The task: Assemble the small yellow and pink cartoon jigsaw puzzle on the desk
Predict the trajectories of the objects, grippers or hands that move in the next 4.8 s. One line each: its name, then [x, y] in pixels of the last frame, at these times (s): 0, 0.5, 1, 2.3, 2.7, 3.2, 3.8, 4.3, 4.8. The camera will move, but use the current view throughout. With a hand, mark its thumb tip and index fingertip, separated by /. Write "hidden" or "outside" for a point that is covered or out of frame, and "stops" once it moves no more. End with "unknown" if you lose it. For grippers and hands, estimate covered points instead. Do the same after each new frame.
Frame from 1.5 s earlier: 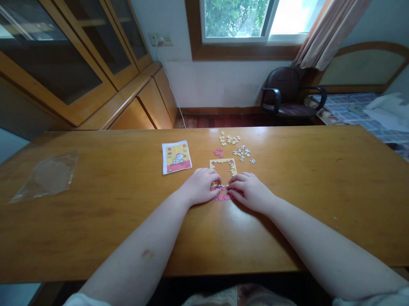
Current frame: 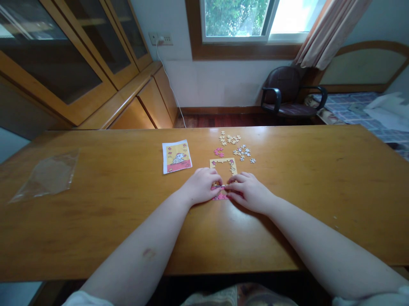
pink puzzle piece: [216, 152] [216, 152] [216, 152] [216, 152] [216, 152] [216, 152] [216, 151] [216, 153] [222, 188]
left hand: [222, 188]/[222, 187] [217, 184]/[220, 186] [216, 184]/[221, 187] [206, 183]/[212, 163] [209, 180]/[213, 162] [206, 173]/[211, 159] [203, 167]/[209, 167] stops
right hand: [229, 195]/[224, 190] [228, 201]/[221, 190] [227, 202]/[220, 190] [230, 190]/[231, 166] unknown

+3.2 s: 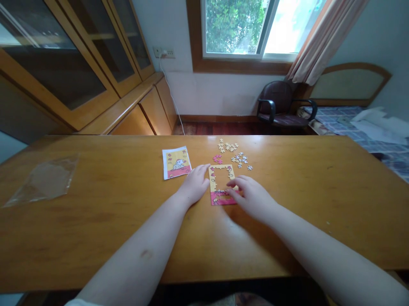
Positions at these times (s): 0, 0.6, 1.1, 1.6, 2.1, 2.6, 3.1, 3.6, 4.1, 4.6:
pink puzzle piece: [215, 159] [215, 158] [216, 159] [221, 193] [219, 196] stops
left hand: [206, 178]/[210, 166] [202, 173]/[208, 173] stops
right hand: [229, 188]/[228, 187] [215, 158]/[214, 157] [216, 161]/[217, 159] [226, 193]/[221, 193] [220, 201]/[215, 200] [221, 201]/[216, 200] stops

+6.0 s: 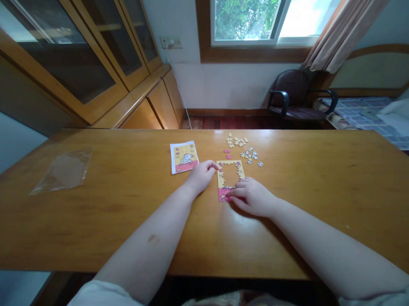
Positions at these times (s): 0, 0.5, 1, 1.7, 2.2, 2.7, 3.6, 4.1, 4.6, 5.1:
pink puzzle piece: [227, 151] [227, 151] [227, 151] [227, 151] [226, 152] [227, 148] [237, 197] [238, 199] [237, 199] [238, 196]
right hand: [231, 199]/[228, 200] [230, 198]/[229, 200] [227, 198]/[229, 200] [236, 155]/[233, 155] [225, 151]/[224, 152] [226, 153]/[226, 152] [241, 198]/[236, 199] [247, 213]/[242, 203] [242, 224]/[241, 202] [243, 219]/[241, 198]

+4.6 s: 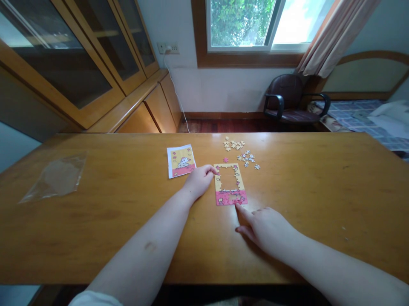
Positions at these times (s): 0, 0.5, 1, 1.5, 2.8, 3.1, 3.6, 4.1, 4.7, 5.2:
right hand: [241, 228]/[239, 206] [241, 223]/[239, 202] [240, 220]/[238, 199] [239, 220]/[238, 200] [240, 212]/[239, 196] [240, 211]/[240, 200] [239, 212]/[236, 198] [237, 211]/[236, 200] [248, 172]/[240, 168] [228, 159]/[223, 159]

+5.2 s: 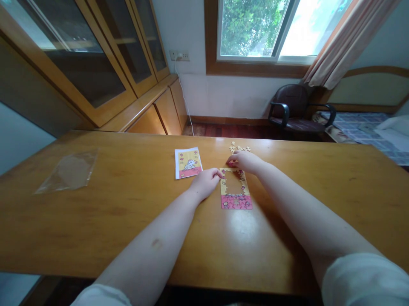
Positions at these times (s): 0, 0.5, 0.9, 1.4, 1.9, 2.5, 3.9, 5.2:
pink puzzle piece: [231, 164] [238, 159] [243, 196] [242, 201] [245, 201] [243, 203] [236, 202] [236, 202]
right hand: [233, 164]/[228, 163] [237, 165]/[236, 163] [245, 197]/[241, 195] [246, 203]/[242, 200] [247, 205]/[244, 201] [248, 221]/[246, 212] [241, 222]/[239, 204] [240, 220]/[237, 201]

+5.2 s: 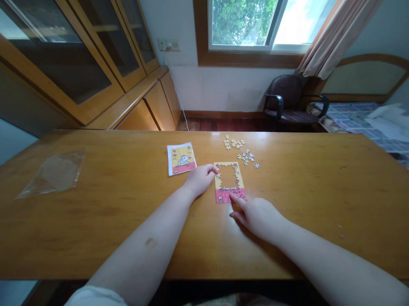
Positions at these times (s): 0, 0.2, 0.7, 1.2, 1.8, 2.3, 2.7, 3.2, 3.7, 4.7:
white patterned puzzle piece: [256, 165] [256, 165] [256, 165] [256, 165] [256, 165] [257, 171] [258, 172] [257, 174] stops
right hand: [234, 213]/[232, 195] [233, 212]/[232, 196] [233, 206]/[231, 192] [267, 155]/[266, 156] [263, 162]/[257, 162] [257, 167]/[262, 172] [262, 172]/[254, 170] [259, 174]/[258, 174] [257, 175]/[257, 174] [257, 179]/[259, 178]

